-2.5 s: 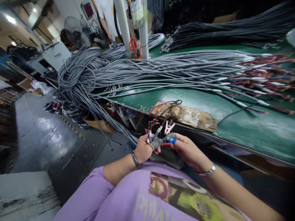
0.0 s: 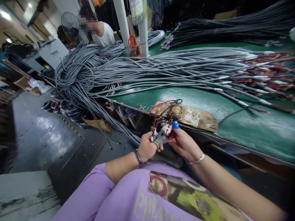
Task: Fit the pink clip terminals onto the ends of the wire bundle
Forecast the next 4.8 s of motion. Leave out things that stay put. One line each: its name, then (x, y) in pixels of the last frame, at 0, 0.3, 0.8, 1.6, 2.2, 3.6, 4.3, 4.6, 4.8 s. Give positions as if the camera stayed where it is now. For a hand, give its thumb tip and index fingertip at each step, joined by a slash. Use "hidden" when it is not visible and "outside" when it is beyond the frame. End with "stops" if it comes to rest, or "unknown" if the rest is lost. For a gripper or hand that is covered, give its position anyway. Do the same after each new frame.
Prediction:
grey cable bundle with colored wire ends: (156, 135) (155, 136) (159, 143) (157, 142) (149, 135) stops
left hand: (167, 138)/(162, 143) (166, 140)/(160, 146) (173, 153)/(164, 154) (170, 151)/(162, 152) (160, 137)/(157, 143) stops
right hand: (174, 120)/(166, 131) (176, 124)/(168, 131) (163, 143)/(161, 144) (163, 143)/(165, 146) (162, 147)/(165, 150) (162, 138)/(162, 140) (162, 142)/(164, 144) (162, 139)/(162, 140) (162, 139)/(163, 140)

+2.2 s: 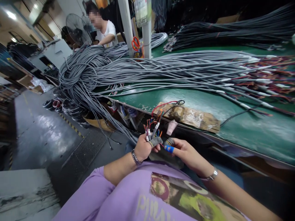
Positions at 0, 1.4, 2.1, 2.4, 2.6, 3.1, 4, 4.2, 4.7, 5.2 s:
grey cable bundle with colored wire ends: (151, 135) (154, 137) (153, 136) (153, 137) (153, 136) (152, 135) (159, 136) (159, 136) (157, 137) (156, 134)
left hand: (163, 137)/(159, 143) (165, 139)/(160, 146) (163, 139)/(159, 146) (164, 139)/(160, 147) (163, 138)/(159, 145) (162, 138)/(159, 144) (172, 140)/(165, 145) (173, 141)/(166, 146) (167, 140)/(162, 148) (167, 137)/(164, 143)
right hand: (164, 147)/(167, 150) (164, 138)/(165, 140) (165, 142)/(166, 144) (165, 139)/(165, 140) (164, 139)/(165, 140) (176, 129)/(170, 135) (175, 121)/(169, 130) (176, 121)/(167, 129) (173, 125)/(169, 130) (176, 125)/(171, 133)

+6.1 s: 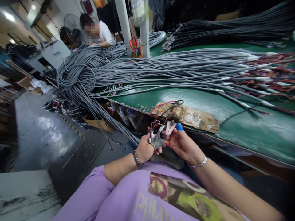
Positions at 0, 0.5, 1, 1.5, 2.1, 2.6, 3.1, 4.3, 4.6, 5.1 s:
right hand: (177, 122)/(168, 130) (172, 128)/(167, 133) (166, 139)/(165, 141) (164, 139)/(163, 140) (170, 135)/(168, 138) (174, 125)/(168, 134) unknown

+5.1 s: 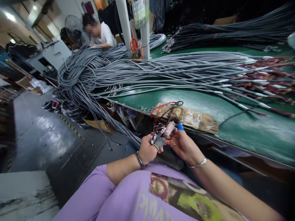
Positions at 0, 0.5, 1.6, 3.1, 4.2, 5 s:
grey cable bundle with colored wire ends: (156, 138) (158, 141) (154, 137) (153, 139) (150, 137) (149, 137)
left hand: (166, 138)/(161, 147) (169, 144)/(163, 150) (164, 138)/(160, 143) (163, 141)/(160, 150) (160, 138)/(158, 147) (160, 139)/(159, 145)
right hand: (178, 123)/(168, 129) (168, 140)/(167, 141) (165, 142)/(165, 143) (163, 140)/(165, 143) (163, 139)/(165, 142) (175, 133)/(171, 136)

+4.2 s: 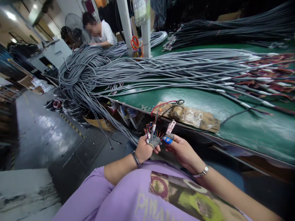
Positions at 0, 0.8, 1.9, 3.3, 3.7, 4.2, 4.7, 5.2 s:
grey cable bundle with colored wire ends: (150, 136) (150, 136) (159, 137) (157, 138) (155, 137) (157, 135) (158, 136) (156, 141)
left hand: (161, 137)/(158, 145) (160, 137)/(160, 144) (172, 141)/(165, 147) (170, 141)/(164, 148) (167, 139)/(163, 147) (167, 135)/(164, 143) (169, 138)/(164, 145) (167, 144)/(161, 151)
right hand: (163, 138)/(165, 141) (175, 132)/(171, 135) (178, 120)/(167, 129) (177, 121)/(167, 127) (175, 124)/(169, 129) (177, 123)/(170, 132) (178, 120)/(167, 128) (164, 140)/(162, 139)

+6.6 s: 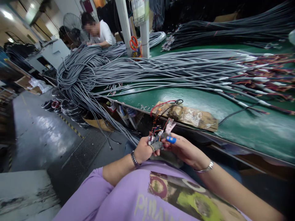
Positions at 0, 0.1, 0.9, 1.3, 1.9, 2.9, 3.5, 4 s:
grey cable bundle with colored wire ends: (154, 140) (155, 141) (154, 138) (157, 135) (157, 134) (158, 137) (154, 135) (158, 137)
left hand: (165, 143)/(160, 149) (166, 145)/(160, 151) (164, 140)/(160, 149) (168, 135)/(165, 143) (168, 135)/(165, 143) (169, 139)/(163, 146) (165, 136)/(163, 145) (169, 139)/(165, 146)
right hand: (166, 138)/(164, 139) (163, 140)/(161, 140) (174, 128)/(169, 132) (173, 123)/(168, 131) (173, 123)/(168, 128) (174, 122)/(168, 128) (173, 122)/(166, 126) (174, 122)/(168, 129)

